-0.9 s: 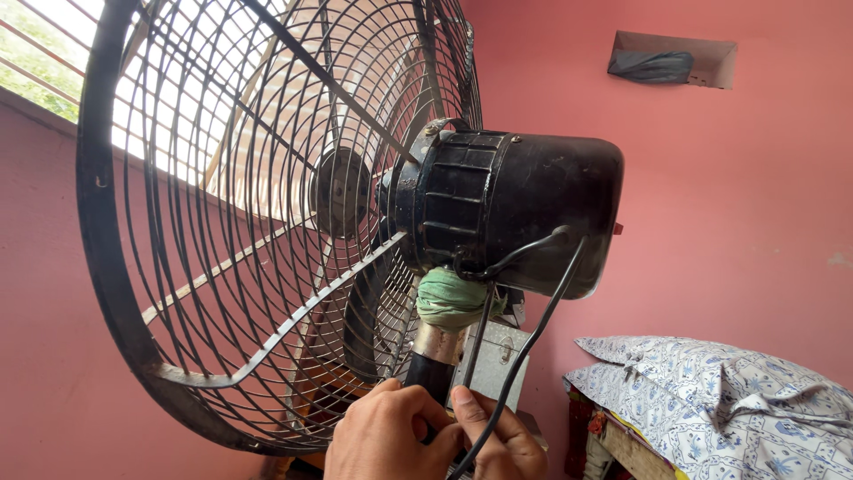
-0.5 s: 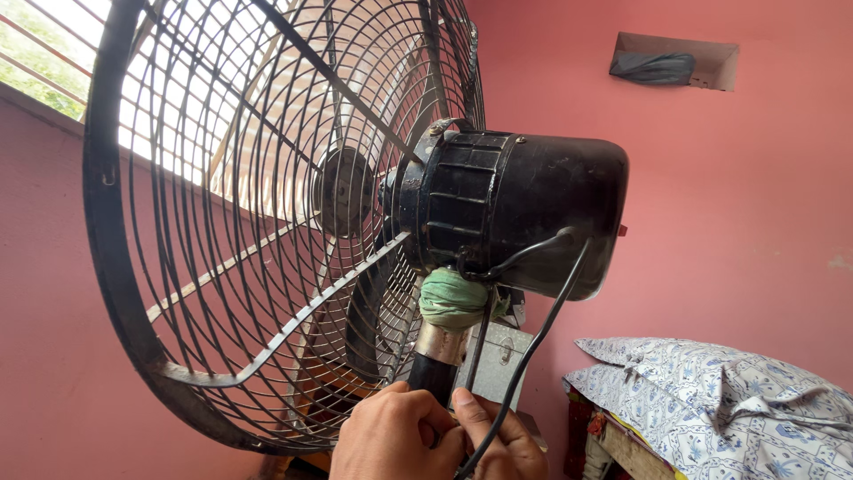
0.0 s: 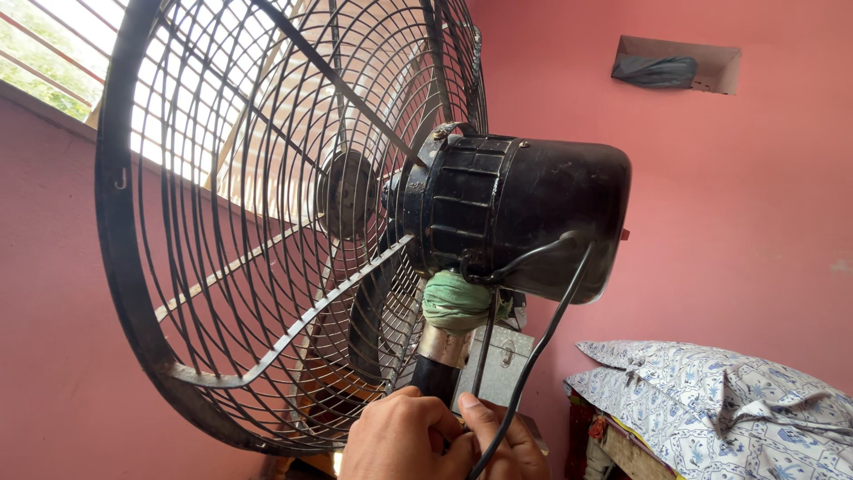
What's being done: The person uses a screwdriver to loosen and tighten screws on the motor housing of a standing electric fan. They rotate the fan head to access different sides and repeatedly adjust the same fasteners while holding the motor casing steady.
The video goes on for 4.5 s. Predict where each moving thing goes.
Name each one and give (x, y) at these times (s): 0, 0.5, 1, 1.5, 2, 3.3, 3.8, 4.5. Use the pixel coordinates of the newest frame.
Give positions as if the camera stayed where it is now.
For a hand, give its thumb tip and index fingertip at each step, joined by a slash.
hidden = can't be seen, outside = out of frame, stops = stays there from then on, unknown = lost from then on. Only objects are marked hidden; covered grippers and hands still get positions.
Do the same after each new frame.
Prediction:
left hand: (465, 448)/(451, 435) (466, 436)/(453, 428) (458, 439)/(448, 429) (453, 433)/(453, 422) (459, 430)/(454, 419) (458, 414)/(417, 323) (452, 424)/(422, 334) (465, 420)/(445, 337)
right hand: (475, 402)/(466, 411) (478, 398)/(467, 409) (472, 397)/(462, 401) (479, 398)/(465, 399) (472, 401)/(467, 401) (484, 401)/(470, 399) (502, 398)/(492, 397) (484, 407)/(491, 405)

